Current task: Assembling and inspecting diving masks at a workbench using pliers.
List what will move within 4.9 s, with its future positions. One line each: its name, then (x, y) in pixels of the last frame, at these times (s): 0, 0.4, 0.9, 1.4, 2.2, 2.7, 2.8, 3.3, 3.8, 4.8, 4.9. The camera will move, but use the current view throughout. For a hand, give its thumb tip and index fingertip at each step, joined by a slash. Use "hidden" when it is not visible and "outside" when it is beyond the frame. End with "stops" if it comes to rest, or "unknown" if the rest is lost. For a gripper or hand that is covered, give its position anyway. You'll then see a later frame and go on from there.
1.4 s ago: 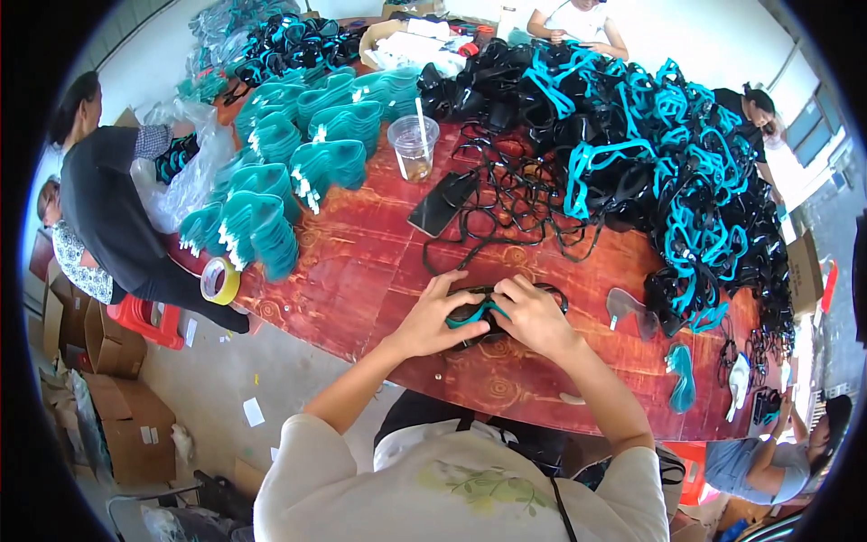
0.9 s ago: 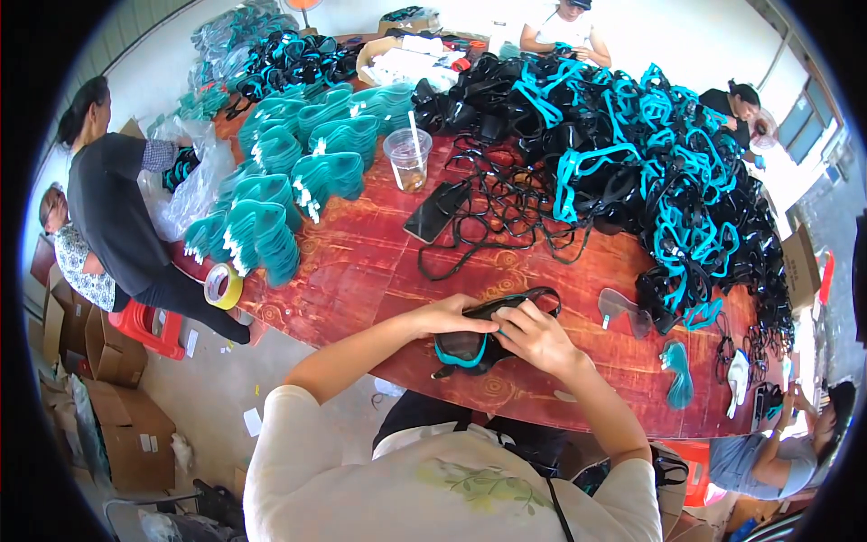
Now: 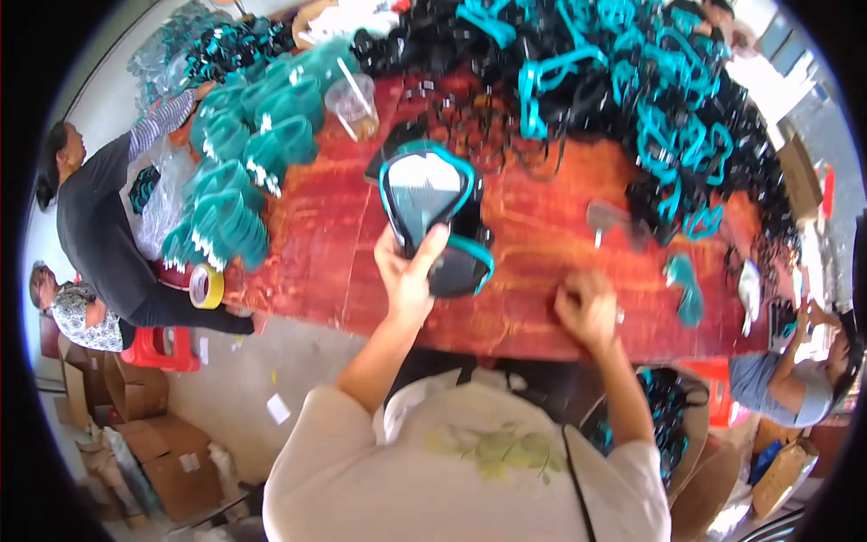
black and teal diving mask: (436, 217) (433, 227) (446, 228) (455, 240) (463, 243) (490, 296) (492, 299) (507, 286) (502, 242) (490, 280) (489, 281)
pliers with wrapped handles: (596, 309) (571, 253) (546, 250) (550, 249) (570, 247) (530, 279) (531, 281) (550, 275) (589, 270) (525, 278) (522, 283)
left hand: (439, 230)/(429, 218) (463, 260)/(431, 231) (478, 268)/(436, 231) (489, 280)/(445, 239) (464, 234)/(462, 227) (497, 257)/(504, 269) (500, 261)/(507, 272) (513, 255)/(523, 263) (509, 259)/(500, 235) (506, 311)/(503, 281) (508, 319)/(502, 288)
right hand: (563, 290)/(572, 279) (672, 267)/(627, 171) (616, 275)/(577, 159) (634, 247)/(581, 170) (648, 281)/(624, 183) (566, 351)/(519, 206) (556, 354)/(518, 205) (579, 351)/(572, 208) (703, 281)/(639, 188) (548, 317)/(539, 205) (544, 325)/(529, 216)

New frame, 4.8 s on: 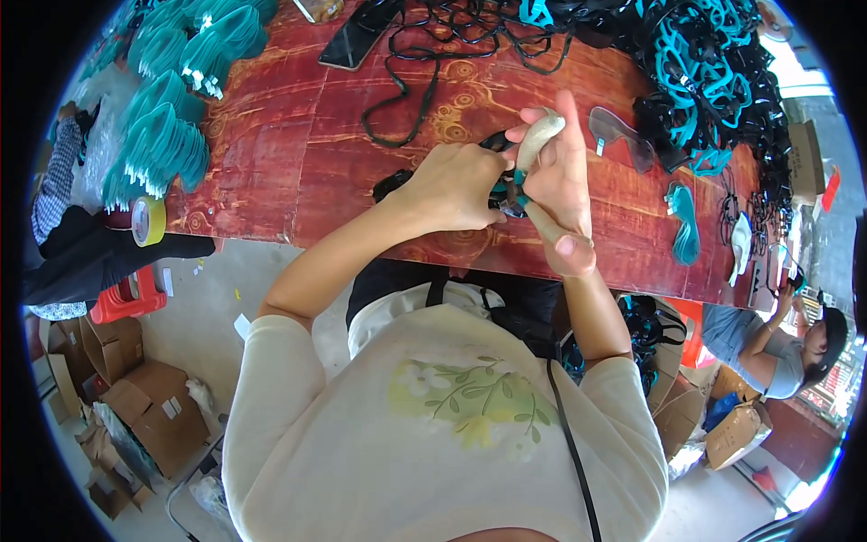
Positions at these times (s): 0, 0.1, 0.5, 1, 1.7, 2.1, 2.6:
black and teal diving mask: (474, 179) (473, 180) (453, 181) (453, 181) (494, 174) (497, 155) (500, 153)
pliers with wrapped handles: (534, 186) (528, 191) (536, 201) (539, 197) (593, 237) stops
left hand: (492, 218)/(491, 181) (494, 227)/(489, 190) (555, 309)/(519, 107) (536, 287)/(500, 116) (470, 173)/(470, 140) (376, 85)/(468, 109) (327, 73)/(463, 92)
right hand: (566, 245)/(555, 95) (556, 253)/(541, 107) (561, 264)/(546, 124) (580, 254)/(554, 119) (563, 220)/(599, 175) (559, 144)/(558, 126) (578, 146)/(581, 122)

